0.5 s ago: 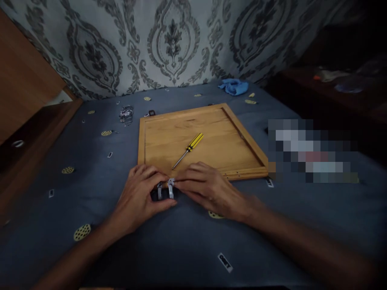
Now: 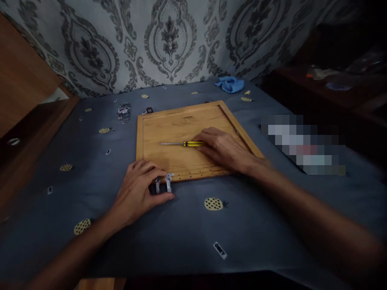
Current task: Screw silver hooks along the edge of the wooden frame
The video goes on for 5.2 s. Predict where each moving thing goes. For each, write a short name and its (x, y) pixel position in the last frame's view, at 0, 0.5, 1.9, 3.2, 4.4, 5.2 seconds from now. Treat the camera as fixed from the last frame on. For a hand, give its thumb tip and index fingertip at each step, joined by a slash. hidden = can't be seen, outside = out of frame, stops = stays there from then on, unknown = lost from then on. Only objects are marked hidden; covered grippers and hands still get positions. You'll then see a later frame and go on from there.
yellow and black screwdriver: (186, 144) (194, 145) (190, 152) (164, 148) hidden (191, 136)
right hand: (197, 145)/(192, 144) (193, 123)/(200, 139) (188, 140)/(194, 151) (151, 155)/(175, 155) unknown

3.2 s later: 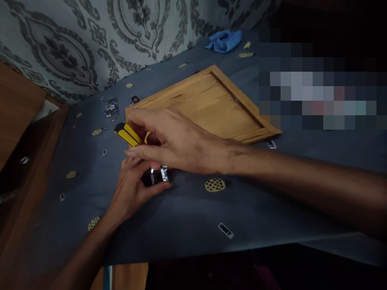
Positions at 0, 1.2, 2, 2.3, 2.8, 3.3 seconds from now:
yellow and black screwdriver: (133, 139) hidden (144, 118) (147, 133) (147, 135) (137, 137)

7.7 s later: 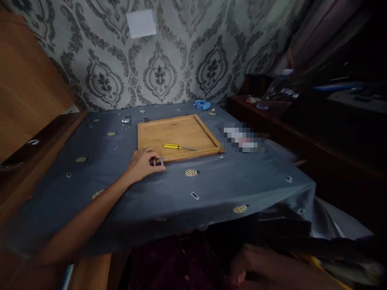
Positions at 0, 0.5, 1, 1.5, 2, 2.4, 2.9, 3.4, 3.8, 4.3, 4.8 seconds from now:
yellow and black screwdriver: (178, 147) (175, 148) (176, 123) (174, 134) (174, 136) (168, 135) (159, 135) (166, 137) (163, 136) (160, 133) (174, 119)
right hand: (231, 282)/(231, 280) (174, 148)/(174, 147) (172, 122)/(177, 123) (172, 134)/(172, 135) (170, 136)/(172, 137) (158, 140)/(170, 137) (149, 141)/(156, 140) (159, 142)/(156, 137) (157, 141)/(162, 136) (155, 136)/(158, 139) (164, 117)/(177, 125)

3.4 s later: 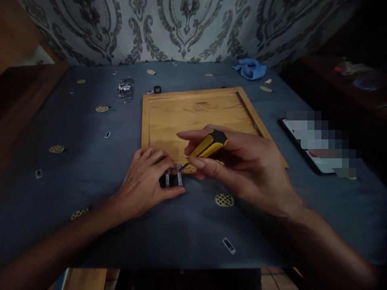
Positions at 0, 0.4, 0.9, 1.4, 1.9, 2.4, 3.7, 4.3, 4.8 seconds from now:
yellow and black screwdriver: (203, 151) (198, 149) (195, 147) (260, 116) (226, 141) (208, 145) (230, 140) (225, 144) (220, 148)
right hand: (186, 162)/(179, 146) (182, 160)/(194, 147) (181, 161)/(186, 162) (235, 108)/(256, 132) (228, 129)/(215, 146) (204, 145)/(198, 138) (218, 139)/(231, 133) (212, 153)/(219, 136) (208, 152)/(221, 149)

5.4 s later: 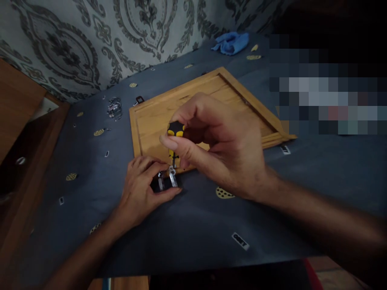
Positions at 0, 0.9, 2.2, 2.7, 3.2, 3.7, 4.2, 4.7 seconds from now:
yellow and black screwdriver: (175, 140) (166, 152) (163, 154) (163, 153) (163, 154) (164, 152) (172, 145) (171, 149)
silver hook rack: (167, 177) (160, 177) (163, 177) (158, 178) (165, 177) stops
left hand: (178, 184)/(171, 169) (161, 201)/(153, 170) (168, 191)/(158, 177) (163, 192)/(148, 164) (178, 196)/(161, 171) (182, 188)/(169, 170) (180, 184)/(172, 171) (180, 184)/(172, 170)
right hand: (157, 142)/(179, 139) (151, 157)/(166, 146) (149, 160)/(167, 150) (148, 160)/(167, 149) (148, 163)/(163, 147) (150, 157)/(164, 151) (150, 153)/(174, 149) (149, 158)/(171, 153)

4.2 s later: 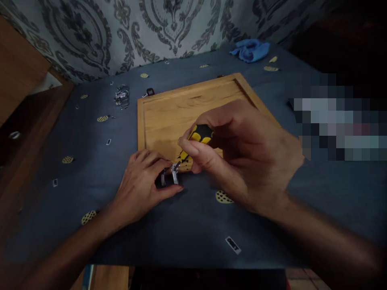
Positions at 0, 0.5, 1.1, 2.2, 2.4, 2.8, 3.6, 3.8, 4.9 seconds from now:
yellow and black screwdriver: (193, 143) (192, 147) (198, 150) (205, 143) (204, 142) (196, 147) (197, 146) (202, 147) (197, 144)
right hand: (170, 147)/(194, 147) (169, 153)/(189, 151) (174, 158)/(199, 153) (181, 144)/(209, 147) (181, 142)/(212, 146) (175, 149)/(198, 147) (185, 151)/(191, 150) (176, 155)/(205, 152) (182, 151)/(176, 141)

